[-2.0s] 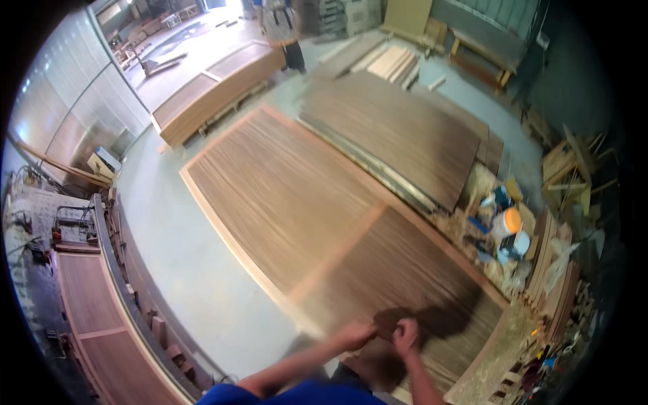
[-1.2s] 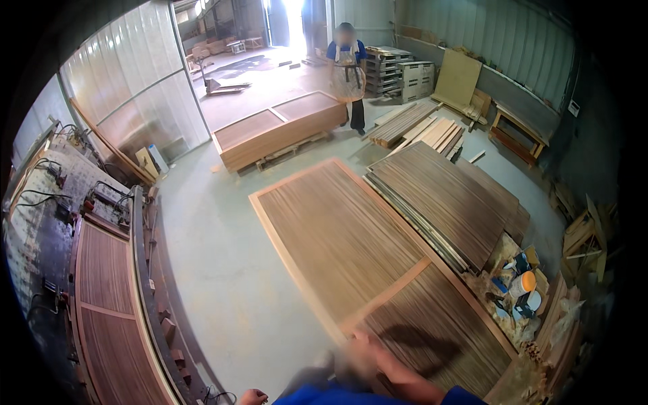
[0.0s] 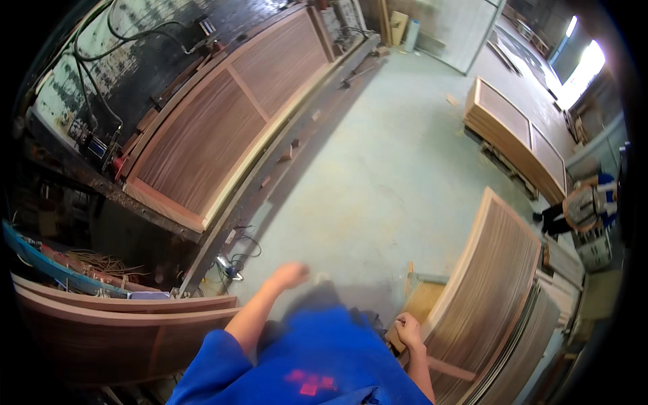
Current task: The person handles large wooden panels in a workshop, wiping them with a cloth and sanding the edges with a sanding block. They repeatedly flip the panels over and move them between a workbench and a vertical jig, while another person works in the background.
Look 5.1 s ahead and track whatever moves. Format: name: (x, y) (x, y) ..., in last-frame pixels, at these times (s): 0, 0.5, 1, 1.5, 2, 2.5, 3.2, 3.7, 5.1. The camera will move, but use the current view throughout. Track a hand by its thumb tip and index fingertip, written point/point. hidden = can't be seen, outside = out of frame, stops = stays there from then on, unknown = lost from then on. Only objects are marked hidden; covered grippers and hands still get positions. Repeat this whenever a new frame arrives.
framed wooden door panel: (248, 99) (248, 99) (248, 99) (252, 94) (250, 99) (250, 99) (265, 93) (269, 93) (251, 101)
left hand: (307, 276)/(305, 273) (280, 210)/(277, 212) (226, 111)/(218, 103) (219, 93)/(209, 81) (216, 96)/(203, 89) (218, 94)/(206, 82) (233, 94)/(221, 81) (225, 93)/(216, 88) (228, 77)/(212, 77)
right hand: (396, 325)/(398, 320) (377, 203)/(380, 203) (304, 102)/(299, 98) (245, 57)/(240, 50) (238, 57)/(236, 53) (241, 59)/(239, 54) (258, 59)/(254, 52) (256, 63)/(254, 58) (361, 157)/(359, 160)

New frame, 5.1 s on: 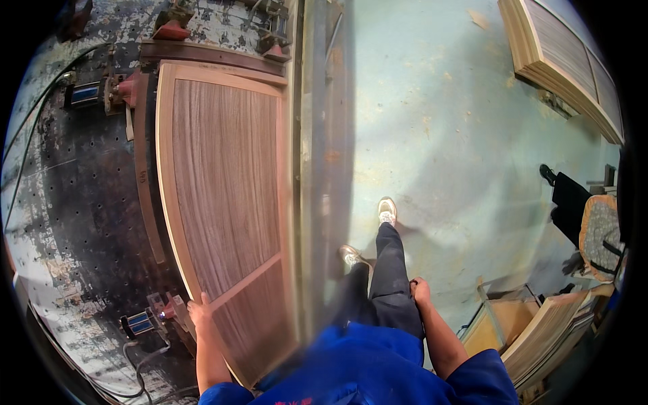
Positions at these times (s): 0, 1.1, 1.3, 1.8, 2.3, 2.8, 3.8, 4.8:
framed wooden door panel: (238, 243) (243, 184) (240, 179) (228, 179) (227, 178) (227, 177) (222, 176) (239, 274)
left hand: (204, 294)/(193, 303) (237, 259)/(217, 260) (241, 256)/(220, 256) (240, 258)/(220, 258) (238, 261)/(219, 260) (236, 264)/(217, 263) (229, 271)/(212, 270) (230, 311)/(219, 314)
right hand: (412, 282)/(410, 283) (397, 282)/(396, 281) (393, 286)/(392, 284) (393, 283)/(392, 280) (393, 282)/(392, 279) (395, 281)/(393, 278) (394, 281)/(393, 279) (241, 298)/(228, 296)

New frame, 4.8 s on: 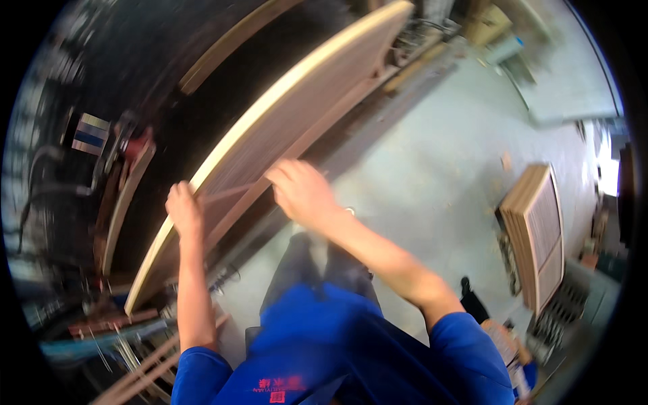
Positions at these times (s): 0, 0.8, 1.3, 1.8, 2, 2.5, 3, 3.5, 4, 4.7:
framed wooden door panel: (248, 167) (224, 247) (244, 252) (253, 237) (269, 233) (267, 268) (253, 305) outside outside outside
left hand: (200, 195)/(188, 189) (243, 276)/(253, 271) (283, 290)/(289, 283) (308, 293)/(314, 282) (308, 291)/(313, 279) (306, 313)/(310, 297) (315, 344)/(309, 331) (332, 399)/(317, 391) outside outside
right hand: (281, 189)/(272, 177) (303, 240)/(293, 236) (337, 255)/(331, 251) (278, 181)/(277, 177) (258, 166)/(270, 164) (250, 171)/(269, 163) (177, 251)/(196, 236) outside outside outside

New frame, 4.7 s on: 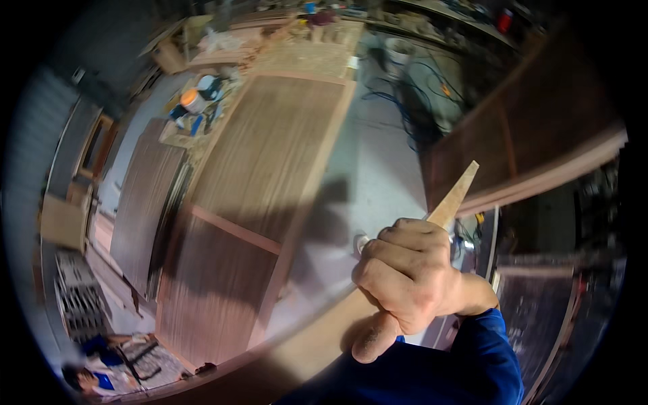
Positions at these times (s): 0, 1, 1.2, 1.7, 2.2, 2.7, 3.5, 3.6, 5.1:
framed wooden door panel: (324, 344) (264, 258) (269, 259) (278, 246) (271, 238) (210, 326) stops
framed wooden door panel: (516, 132) (516, 132) (516, 132) (516, 132) (516, 132) (516, 132) (525, 143) (525, 142) (516, 336)
left hand: (211, 357)/(220, 336) (334, 335)/(329, 315) (332, 333)/(333, 319) (314, 339)/(311, 312) (275, 321)/(295, 315) (316, 133)/(321, 148) (522, 81)/(524, 78) (519, 76)/(521, 73) (580, 174)/(568, 175)
right hand: (351, 361)/(379, 276) (165, 166)/(184, 158) (187, 176)/(204, 168) (192, 185)/(209, 178) (222, 185)/(227, 183) (412, 164)/(412, 167) (558, 192)/(555, 201) (558, 188)/(554, 198) (406, 383)/(415, 374)

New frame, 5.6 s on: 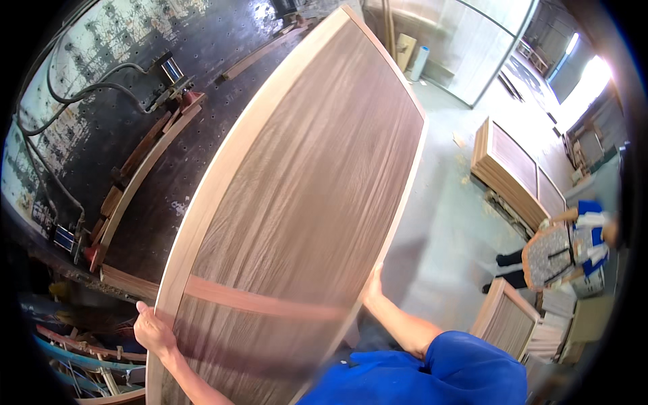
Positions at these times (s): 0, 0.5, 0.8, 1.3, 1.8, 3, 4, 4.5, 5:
framed wooden door panel: (289, 243) (315, 158) (318, 167) (310, 187) (287, 220) (223, 141) (218, 126) (306, 167) (306, 167)
left hand: (141, 304)/(160, 319) (212, 184)/(214, 204) (238, 190)/(239, 207) (245, 206)/(244, 219) (254, 195)/(256, 205) (231, 200)/(229, 200) (156, 236)/(161, 240) (216, 197)/(219, 198) unknown
right hand: (383, 262)/(360, 260) (394, 206)/(375, 215) (399, 199)/(386, 212) (395, 204)/(390, 216) (384, 192)/(376, 206) (252, 112)/(252, 120) (261, 105)/(269, 106) (310, 215)/(310, 218) (406, 363)/(403, 362)

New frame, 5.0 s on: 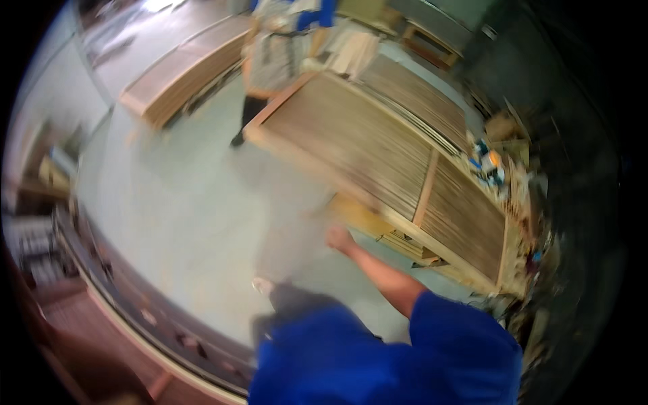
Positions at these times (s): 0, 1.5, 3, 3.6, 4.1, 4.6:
dark red cloth: hidden (534, 269) (435, 381) outside outside outside
right hand: (328, 239)/(327, 242) (508, 313)/(509, 312) (462, 400)/(453, 402) outside outside outside

